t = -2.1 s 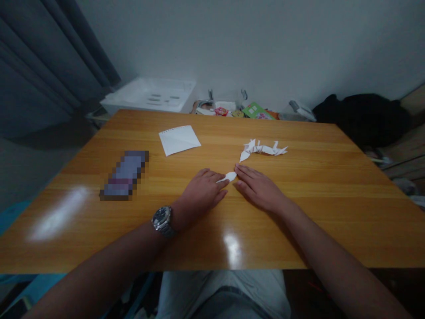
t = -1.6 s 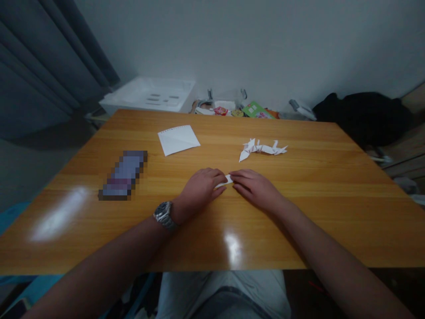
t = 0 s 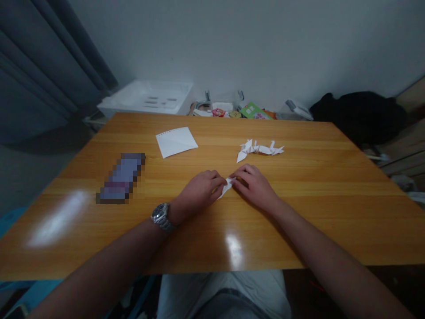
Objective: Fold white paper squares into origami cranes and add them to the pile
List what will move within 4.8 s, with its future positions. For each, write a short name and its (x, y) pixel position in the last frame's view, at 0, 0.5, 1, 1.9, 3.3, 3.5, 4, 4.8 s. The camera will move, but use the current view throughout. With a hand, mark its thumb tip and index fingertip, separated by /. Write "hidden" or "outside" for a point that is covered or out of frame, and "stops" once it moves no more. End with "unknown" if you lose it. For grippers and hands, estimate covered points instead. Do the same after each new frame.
partly folded white paper crane: (226, 186) (226, 186) (226, 187) (226, 183) (225, 175) stops
left hand: (223, 187)/(225, 187) (222, 187)/(225, 179) (221, 187)/(225, 178) (224, 188)/(225, 185) (224, 181)/(223, 175) (224, 184)/(223, 184) (225, 185)/(225, 182) (223, 183)/(222, 176)
right hand: (234, 181)/(230, 179) (232, 187)/(225, 184) (230, 188)/(224, 188) (230, 187)/(228, 188) (230, 181)/(232, 183) stops

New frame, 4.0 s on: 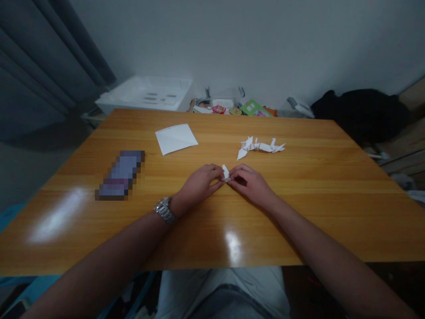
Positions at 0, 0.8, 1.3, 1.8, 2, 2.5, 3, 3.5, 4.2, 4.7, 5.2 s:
left hand: (225, 183)/(225, 180) (223, 180)/(222, 174) (223, 180)/(224, 174) (224, 183)/(229, 175) (224, 183)/(227, 178) (223, 194)/(228, 180) (225, 195)/(228, 177) (223, 196)/(228, 180) (223, 196)/(228, 180) (223, 197)/(228, 180) (223, 194)/(227, 181)
right hand: (229, 181)/(230, 182) (230, 181)/(231, 179) (229, 183)/(227, 184) (232, 181)/(227, 177) (234, 179)/(229, 176) (235, 179)/(232, 179) (231, 184)/(228, 174) (236, 178)/(230, 177) (227, 187)/(227, 170) (229, 192)/(228, 172) (232, 190)/(231, 170)

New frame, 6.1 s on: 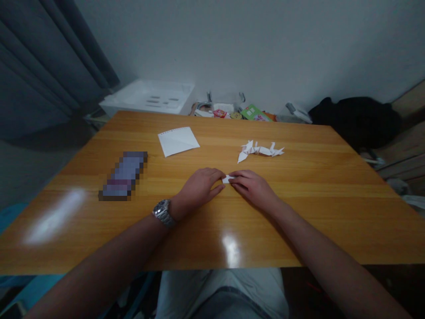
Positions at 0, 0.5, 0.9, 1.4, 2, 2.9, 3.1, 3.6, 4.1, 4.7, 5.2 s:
left hand: (225, 187)/(226, 178) (223, 185)/(223, 180) (223, 183)/(222, 181) (222, 181)/(221, 182) (225, 184)/(222, 184) (227, 186)/(224, 185) (225, 184)/(223, 185) (224, 184)/(222, 185) (226, 185)/(223, 186) (226, 190)/(226, 187) (223, 182)/(223, 182)

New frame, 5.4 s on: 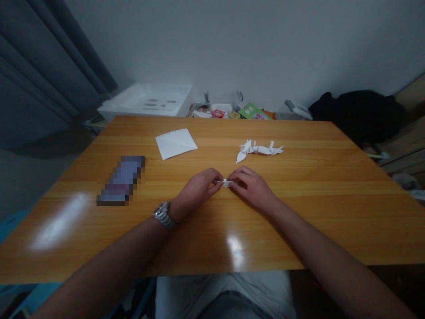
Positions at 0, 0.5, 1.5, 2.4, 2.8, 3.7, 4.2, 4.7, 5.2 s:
left hand: (222, 183)/(222, 183) (222, 183)/(222, 184) (224, 193)/(226, 188) (227, 199)/(228, 184) (227, 199)/(231, 184) (228, 186)/(224, 175) (227, 186)/(224, 174) (227, 187)/(224, 176) (225, 186)/(224, 180)
right hand: (231, 184)/(229, 183) (230, 184)/(229, 185) (233, 189)/(227, 185) (232, 189)/(227, 171) (233, 184)/(228, 170) (229, 184)/(226, 174) (230, 184)/(225, 176) (232, 184)/(230, 179) (231, 184)/(231, 182)

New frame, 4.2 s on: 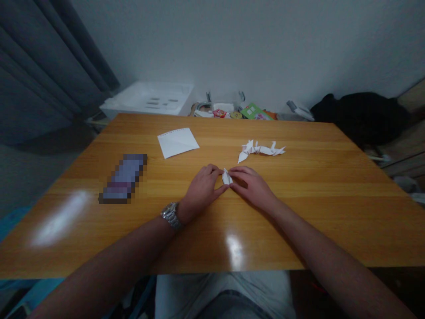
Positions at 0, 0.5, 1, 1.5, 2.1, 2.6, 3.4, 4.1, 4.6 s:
left hand: (228, 185)/(225, 174) (228, 186)/(225, 175) (226, 185)/(225, 180) (226, 184)/(225, 183) (227, 184)/(225, 183) (228, 188)/(227, 186) (226, 190)/(225, 186) (226, 194)/(227, 187) (224, 187)/(223, 177)
right hand: (231, 184)/(227, 175) (233, 184)/(231, 179) (232, 184)/(232, 181) (231, 183)/(233, 184) (233, 185)/(230, 183) (233, 186)/(231, 187) (236, 189)/(229, 187) (238, 191)/(230, 187) (235, 191)/(226, 186)

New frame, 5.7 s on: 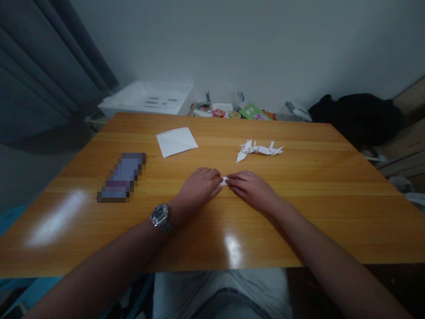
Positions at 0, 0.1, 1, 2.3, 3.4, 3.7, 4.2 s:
left hand: (222, 187)/(222, 182) (221, 187)/(222, 183) (224, 182)/(224, 181) (221, 182)/(219, 174) (228, 187)/(223, 179) (226, 188)/(224, 178) (225, 187)/(223, 182)
right hand: (232, 188)/(224, 184) (232, 188)/(225, 185) (235, 180)/(230, 180) (227, 184)/(223, 179) stops

